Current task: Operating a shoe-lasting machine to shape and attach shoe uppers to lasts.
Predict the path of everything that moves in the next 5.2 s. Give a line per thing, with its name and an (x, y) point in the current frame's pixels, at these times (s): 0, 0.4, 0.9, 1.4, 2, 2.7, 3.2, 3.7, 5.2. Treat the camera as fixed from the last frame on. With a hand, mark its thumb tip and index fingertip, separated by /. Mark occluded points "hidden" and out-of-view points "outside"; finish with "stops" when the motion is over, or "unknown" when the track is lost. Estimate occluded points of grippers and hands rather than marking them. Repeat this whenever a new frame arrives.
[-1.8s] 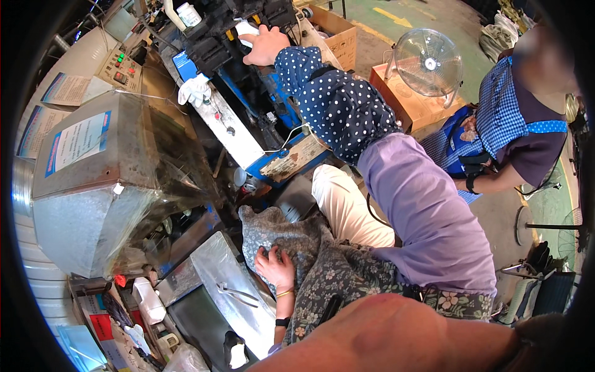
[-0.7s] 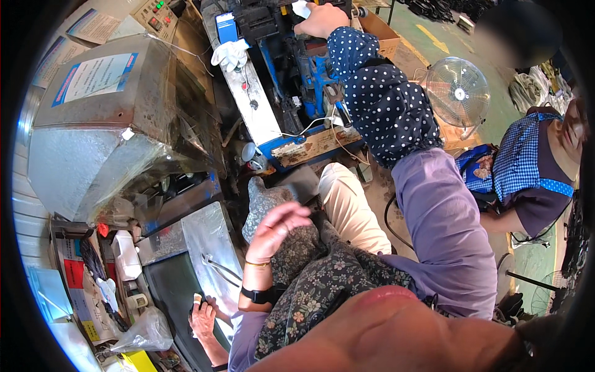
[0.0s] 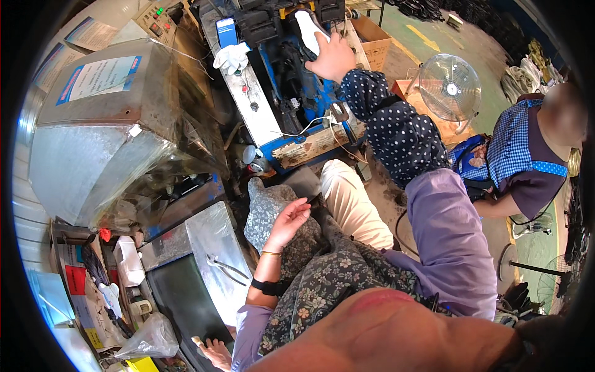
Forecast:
black shoe on last with white insole: (310, 33) (321, 40) (320, 42) (320, 39) (298, 277) (162, 202) (172, 205) hidden hidden
left hand: (306, 213)/(306, 198) (303, 281)/(332, 266) (306, 248)/(306, 236) (314, 243)/(312, 231) (272, 271)/(289, 264) (174, 205)/(160, 205) (180, 208)/(169, 205) (280, 223)/(271, 206) (273, 225)/(245, 214)
right hand: (311, 61)/(320, 33) (318, 75)/(330, 46) (316, 76)/(326, 46) (321, 74)/(326, 45) (331, 246)/(316, 265) (355, 195)/(349, 188) (342, 199)/(339, 192) (353, 196)/(350, 190) (360, 209)/(369, 182)

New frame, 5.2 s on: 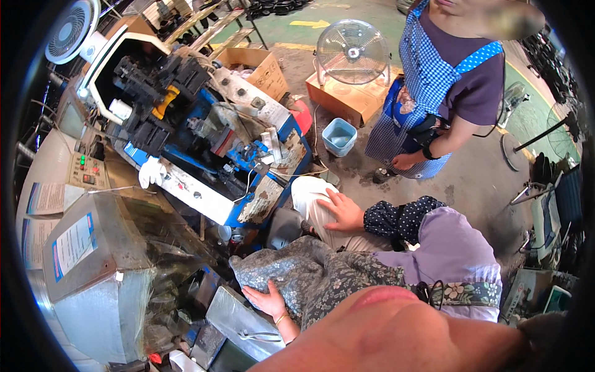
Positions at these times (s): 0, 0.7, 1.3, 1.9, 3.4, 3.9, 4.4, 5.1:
left hand: (270, 282)/(243, 287) (270, 282)/(243, 286) (268, 281)/(242, 286) (271, 273)/(245, 277) (300, 260)/(299, 254) stops
right hand: (328, 226)/(319, 199) (307, 231)/(293, 202) (384, 274)/(339, 312) (323, 243)/(319, 237) (317, 257)/(312, 251) (297, 220)/(312, 230) (319, 230)/(329, 226) (317, 245)/(326, 239)

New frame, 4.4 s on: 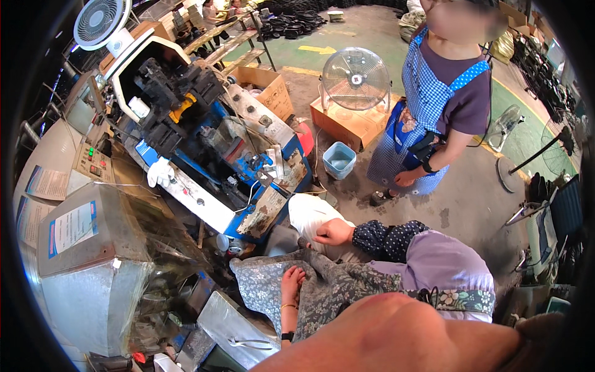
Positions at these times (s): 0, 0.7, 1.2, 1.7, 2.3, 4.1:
right hand: (316, 240)/(326, 237) (314, 254)/(322, 250) (316, 259)/(323, 253) (316, 260)/(323, 253) (317, 259)/(323, 252) (318, 272)/(321, 265)

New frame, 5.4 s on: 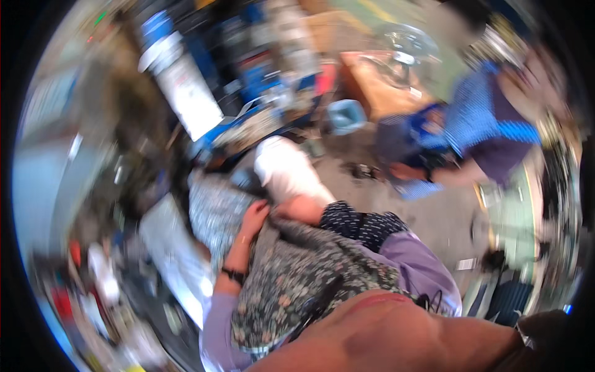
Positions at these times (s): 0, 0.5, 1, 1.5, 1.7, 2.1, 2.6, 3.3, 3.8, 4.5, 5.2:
black shoe on last with white insole: (144, 286) (144, 286) (147, 269) (155, 272) (154, 276) (333, 301) (315, 253) (311, 207) (266, 212) (230, 222) (209, 227)
left hand: (269, 207)/(267, 201) (176, 275)/(167, 277) (162, 259)/(156, 262) (147, 264)/(146, 264) (139, 277)/(139, 273) (185, 254)/(193, 245) (247, 218)/(221, 188) (240, 206)/(213, 187) (216, 200)/(200, 183) (227, 195)/(215, 188) (210, 203)/(210, 208)
right hand: (284, 216)/(286, 213) (272, 221)/(275, 218) (300, 194)/(300, 189) (293, 191)/(293, 188) (277, 190)/(277, 190) (219, 268)/(204, 239) (239, 213)/(225, 187) (229, 210)/(217, 192) (250, 211)/(243, 198) (244, 203)/(249, 197) (235, 209)/(238, 194)

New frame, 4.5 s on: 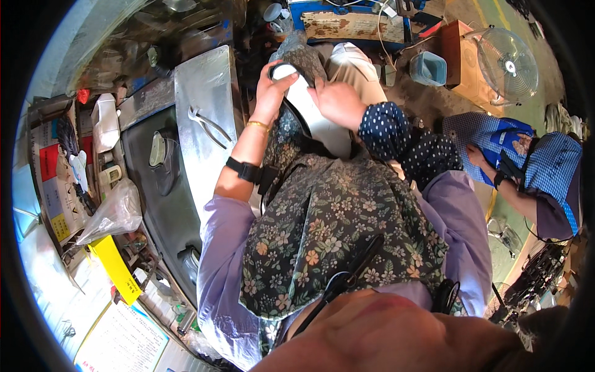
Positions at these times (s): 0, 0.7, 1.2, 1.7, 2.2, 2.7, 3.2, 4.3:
black shoe on last with white insole: (309, 110) (285, 99) (284, 89) outside hidden hidden hidden hidden
left hand: (295, 75)/(282, 62) (268, 76)/(263, 82) (240, 71)/(267, 64) (295, 114)/(291, 99) (298, 124)/(299, 115) (298, 121)/(300, 113) (291, 125)/(293, 119) (312, 123)/(314, 118)
right hand: (310, 92)/(316, 89) (299, 95)/(307, 79) (307, 71)/(296, 69) (407, 25)/outside unknown

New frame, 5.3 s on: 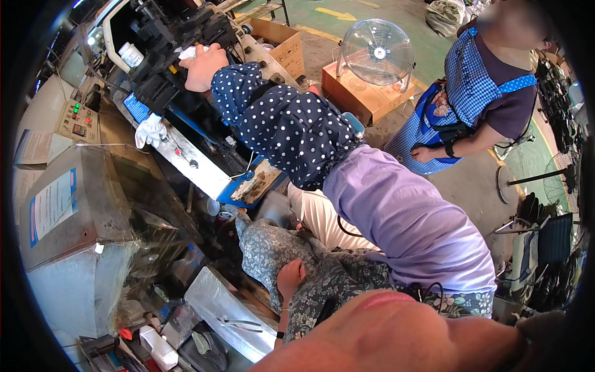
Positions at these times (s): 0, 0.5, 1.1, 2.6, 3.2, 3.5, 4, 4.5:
black shoe on last with white insole: (191, 56) (190, 55) (212, 63) (213, 76) stops
right hand: (191, 78)/(184, 63) (192, 76)/(185, 63) (225, 102)/(215, 77) (223, 113)/(221, 83) stops

